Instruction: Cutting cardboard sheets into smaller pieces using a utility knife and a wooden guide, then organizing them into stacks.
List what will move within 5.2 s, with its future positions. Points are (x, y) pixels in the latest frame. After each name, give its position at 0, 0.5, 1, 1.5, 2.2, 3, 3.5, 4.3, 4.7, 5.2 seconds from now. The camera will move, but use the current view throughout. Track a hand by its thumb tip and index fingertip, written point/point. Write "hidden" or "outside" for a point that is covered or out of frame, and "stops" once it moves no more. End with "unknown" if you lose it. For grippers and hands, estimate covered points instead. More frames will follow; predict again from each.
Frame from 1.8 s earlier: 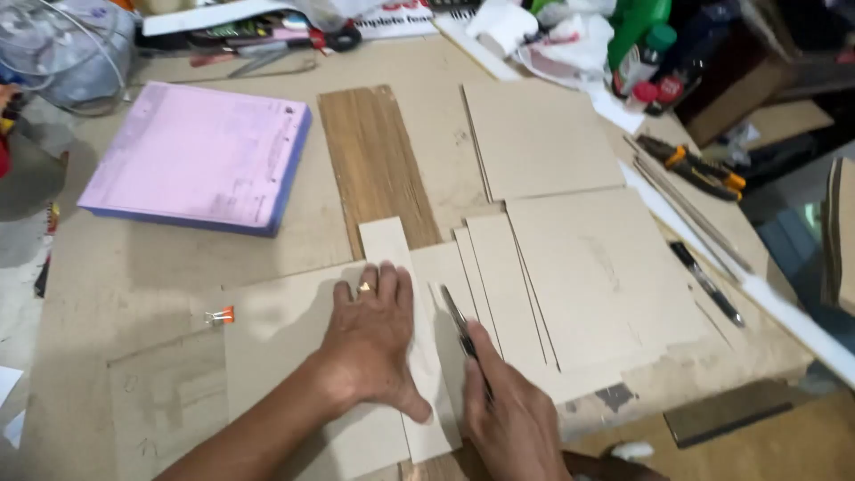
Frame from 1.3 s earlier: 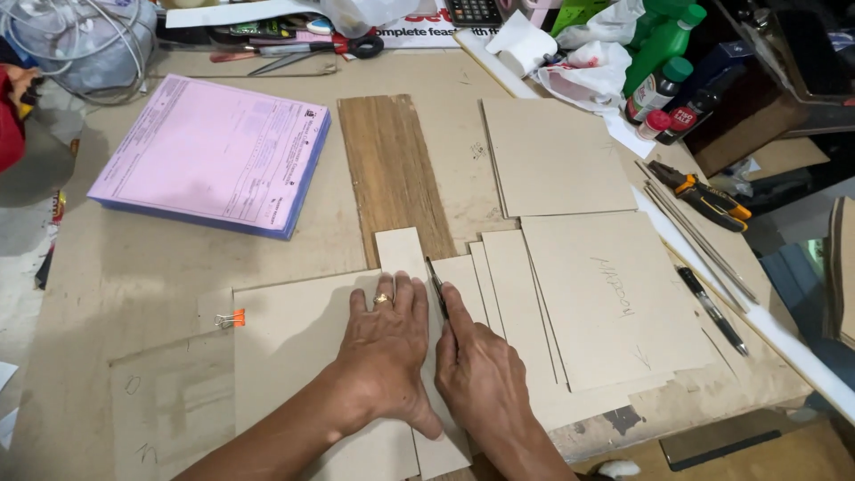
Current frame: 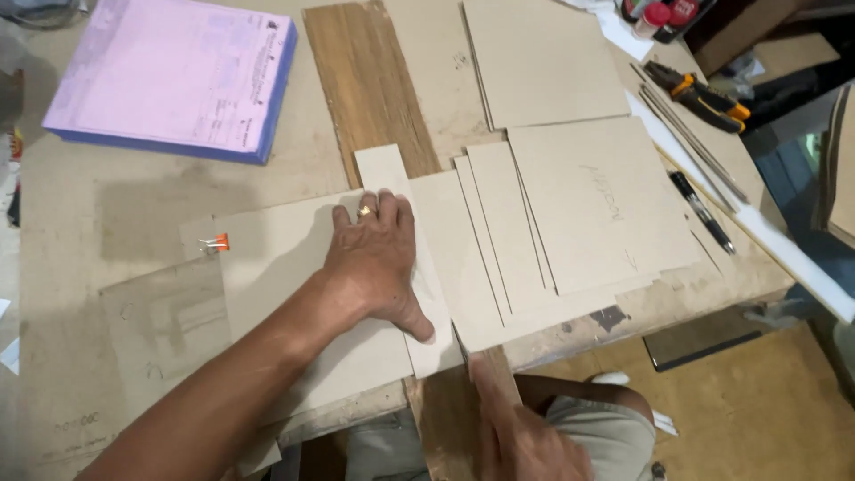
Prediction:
utility knife: (464, 350) (517, 426) (564, 315) (471, 252) (413, 208) (445, 308) (511, 303) (614, 296) (686, 215) (589, 242)
pale wooden guide strip: (412, 261) (413, 259) (414, 263) (412, 266) (398, 264) (404, 262) (411, 255) (408, 268) (416, 290) (416, 290)
cardboard sheet with handwriting: (601, 203) (601, 203) (601, 203) (601, 203) (601, 203) (601, 203) (601, 203) (601, 203) (596, 212) (509, 211)
left hand: (427, 347)/(401, 203) (425, 349)/(399, 203) (424, 351)/(398, 208) (425, 348)/(400, 200) (421, 346)/(404, 202) (423, 347)/(398, 204) (423, 347)/(398, 203) (422, 346)/(397, 200) (449, 201)/(427, 133) (427, 137)/(425, 150)
right hand: (479, 417)/(482, 359) (534, 462)/(524, 437) (566, 342)/(562, 311) (480, 294)/(485, 247) (421, 234)/(421, 196) (457, 354)/(453, 302) unknown

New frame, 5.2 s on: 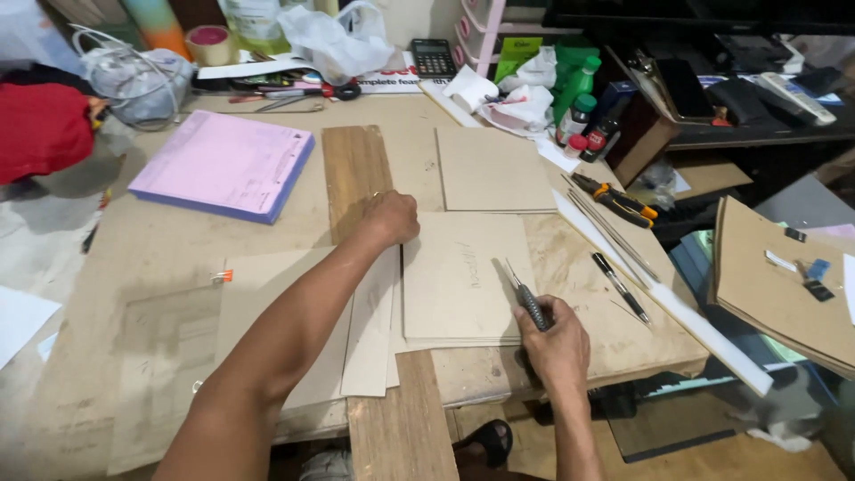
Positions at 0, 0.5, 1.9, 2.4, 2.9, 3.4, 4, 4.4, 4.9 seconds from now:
utility knife: (529, 302) (525, 281) (584, 291) (585, 288) (592, 302) stops
pale wooden guide strip: (371, 321) (368, 322) (453, 382) stops
cardboard sheet with handwriting: (468, 275) (457, 268) (493, 257) (459, 235) (475, 288) (481, 298) (674, 274) (640, 270) (572, 266)
bunch of plain cut cardboard pieces: (457, 286) (447, 286) (472, 273) (426, 244) (477, 272) (492, 261) (459, 181) (499, 182) (504, 171)
left hand: (405, 215)/(403, 224) (393, 292)/(388, 265) (449, 270)/(446, 278) (399, 278)/(395, 279) (431, 290)/(412, 261) (432, 304)/(410, 256) (411, 172)/(391, 159) (464, 165)/(453, 161) (352, 212)/(352, 184)
right hand: (519, 314)/(537, 306) (533, 291)/(534, 292) (544, 313)/(559, 307) (576, 293)/(592, 268) (533, 324)/(557, 295) (525, 333)/(531, 325) (660, 325)/(640, 320) (651, 321)/(626, 306) (622, 309)/(605, 305)

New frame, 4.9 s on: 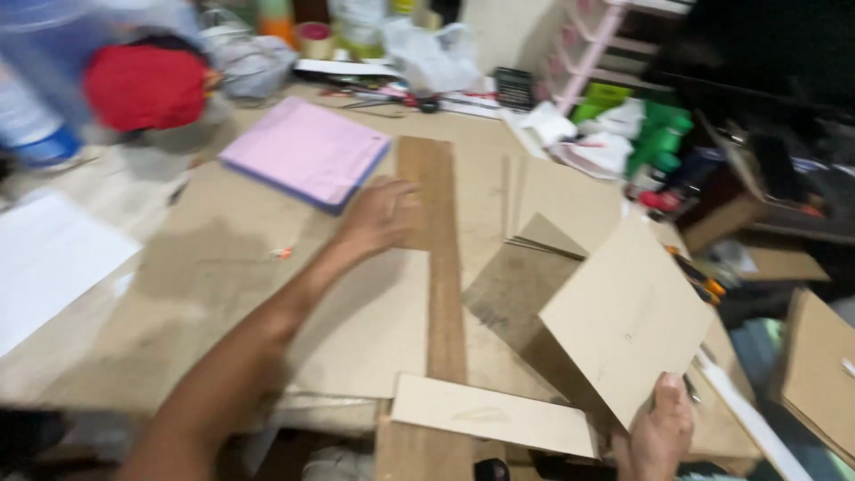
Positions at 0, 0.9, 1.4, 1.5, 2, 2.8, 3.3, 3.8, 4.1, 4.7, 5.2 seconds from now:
pale wooden guide strip: (492, 414) (559, 423) (590, 357) (590, 357) (590, 357) (590, 357) (568, 354) (364, 347) (316, 359) stops
clipped stack of cardboard sheets: (354, 323) (354, 323) (354, 323) (354, 323) (325, 307) (417, 268) (204, 187) (120, 202) (118, 209) (335, 263) (428, 281)
cardboard sheet with handwriting: (628, 321) (356, 311) (352, 304) (344, 310) (337, 308) (414, 285) (230, 202) (148, 216) (148, 220) (328, 281) (419, 299)
orange binder clip: (285, 253) (285, 253) (285, 253) (285, 253) (292, 225) (517, 260) hidden hidden hidden (416, 162) (538, 273)
left hand: (414, 215)/(419, 189) (249, 339)/(235, 298) (337, 437)/(349, 406) (338, 432)/(346, 401) (341, 439)/(347, 415) (340, 293)/(321, 257) (134, 224)/(117, 202) (18, 243)/(25, 235) (20, 235)/(27, 218) (225, 266)/(230, 244) (345, 288)/(330, 270)
right hand: (669, 377)/(650, 368) outside/(596, 407) (414, 279)/(419, 256) (376, 243)/(382, 228) (349, 224)/(370, 243) (474, 306)/(495, 263) (558, 363)/(588, 332) (370, 335)/(372, 319) (358, 299)/(368, 278) (420, 318)/(421, 318) (477, 326)/(487, 307)

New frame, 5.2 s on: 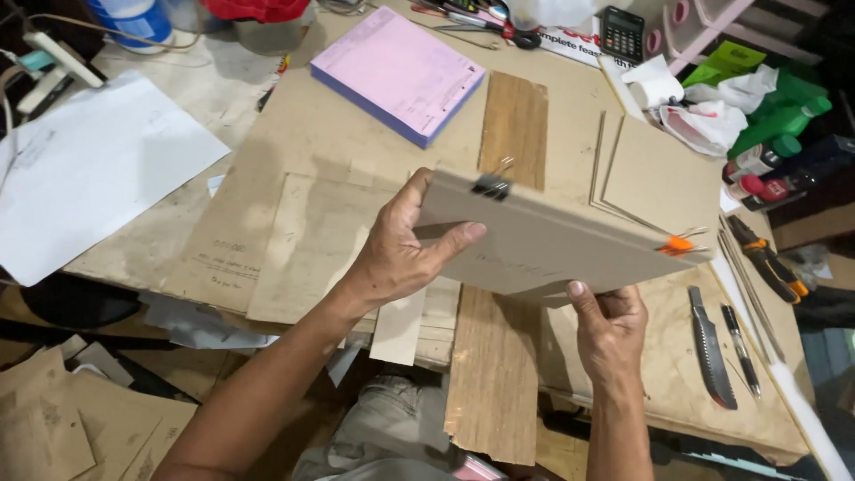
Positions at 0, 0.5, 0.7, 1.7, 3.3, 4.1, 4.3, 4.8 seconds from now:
clipped stack of cardboard sheets: (548, 234) (534, 246) (533, 243) (549, 248) (670, 374) (638, 335) (648, 330) (712, 294)
cardboard sheet with handwriting: (541, 251) (530, 262) (526, 259) (543, 265) (657, 387) (631, 344) (639, 340) (696, 305)
orange binder clip: (677, 244) (660, 269) (658, 258) (664, 257) (853, 372) (747, 305) (771, 303) outside
left hand: (484, 227)/(468, 206) (473, 246)/(469, 215) (476, 240)/(475, 198) (496, 246)/(486, 199) (621, 349)/(597, 256) (600, 271)/(586, 233) (608, 280)/(598, 236) (677, 273)/(679, 234)
right hand: (568, 287)/(582, 270) (558, 303)/(562, 293) (565, 304)/(572, 311) (572, 299)/(569, 292) (700, 446)/(715, 421) (693, 376)/(685, 369) (706, 370)/(703, 359) (728, 359)/(757, 339)

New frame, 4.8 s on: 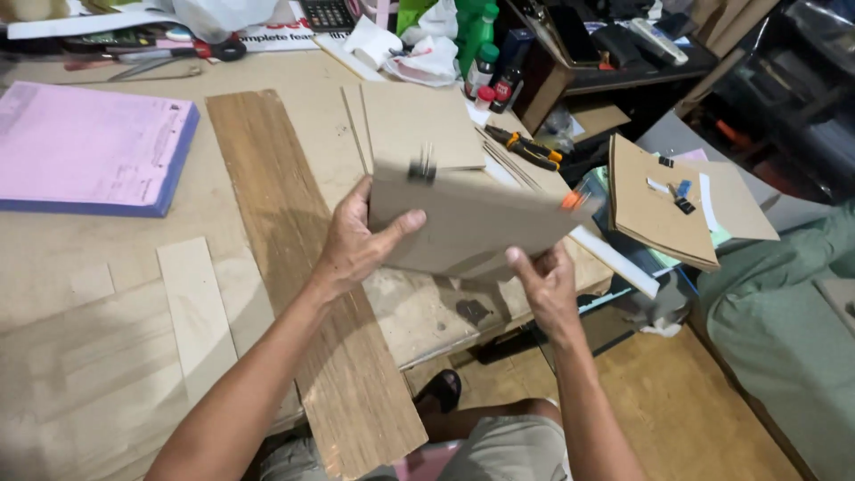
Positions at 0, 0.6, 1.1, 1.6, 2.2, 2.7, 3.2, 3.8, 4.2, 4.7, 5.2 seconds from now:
clipped stack of cardboard sheets: (468, 218) (463, 224) (457, 227) (466, 270) (436, 336) (407, 346) (392, 339) (384, 266) (390, 270) (392, 277) (400, 279)
cardboard sheet with handwriting: (465, 232) (458, 239) (454, 242) (463, 286) (434, 352) (405, 364) (388, 358) (388, 277) (392, 282) (395, 288) (402, 290)
orange binder clip: (570, 200) (558, 208) (551, 213) (563, 212) (530, 271) (510, 283) (485, 276) (429, 182) (431, 193) (445, 191) (442, 203)
left hand: (425, 220)/(411, 186) (418, 225)/(410, 191) (414, 228)/(406, 192) (403, 266)/(345, 187) (373, 334)/(324, 270) (353, 346)/(293, 280) (326, 341)/(275, 270) (316, 258)/(269, 211) (321, 258)/(284, 221) (325, 264)/(291, 222) (330, 265)/(298, 229)
right hand: (514, 257)/(526, 228) (500, 269)/(527, 245) (500, 273)/(499, 279) (508, 328)/(510, 310) (471, 386)/(471, 372) (485, 420)/(467, 393) unknown

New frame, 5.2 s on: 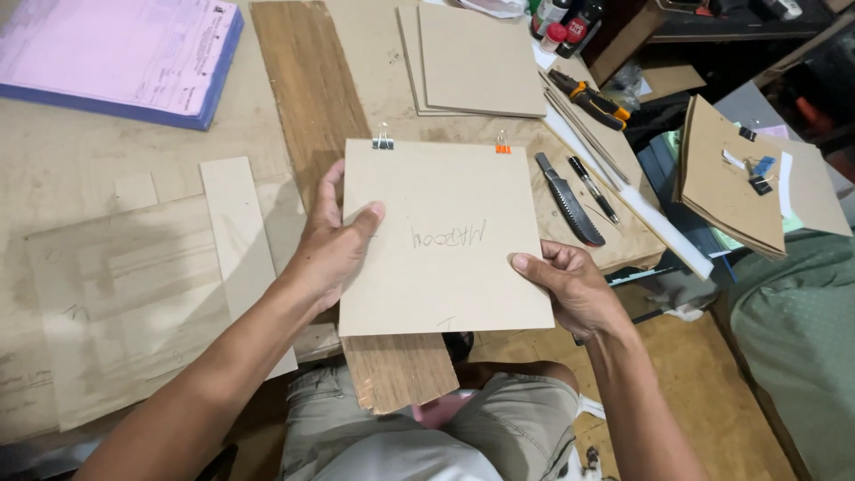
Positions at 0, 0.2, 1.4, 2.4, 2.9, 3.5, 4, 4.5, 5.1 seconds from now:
clipped stack of cardboard sheets: (445, 227) (447, 230) (551, 171) (525, 217) (525, 253) (491, 264) (470, 259) (450, 254) (434, 271)
cardboard sheet with handwriting: (446, 239) (448, 241) (545, 186) (523, 227) (520, 269) (485, 280) (467, 274) (447, 270) (426, 290)
orange binder clip: (502, 148) (499, 159) (672, 176) (596, 157) (650, 194) (630, 246) (597, 239) hidden hidden
left hand: (375, 203)/(342, 161) (376, 205)/(343, 168) (476, 180)/(465, 150) (484, 183)/(446, 134) (459, 245)/(442, 212) (412, 275)/(406, 243) (396, 271)/(393, 244) (393, 273)/(390, 239) (397, 295)/(395, 266)
right hand: (514, 260)/(509, 254) (516, 262)/(511, 258) (587, 224)/(588, 226) (585, 236)/(578, 232) (585, 300)/(594, 272) (659, 285)/(639, 231) (623, 229)/(593, 233) (564, 237)/(543, 224) (430, 289)/(423, 237)

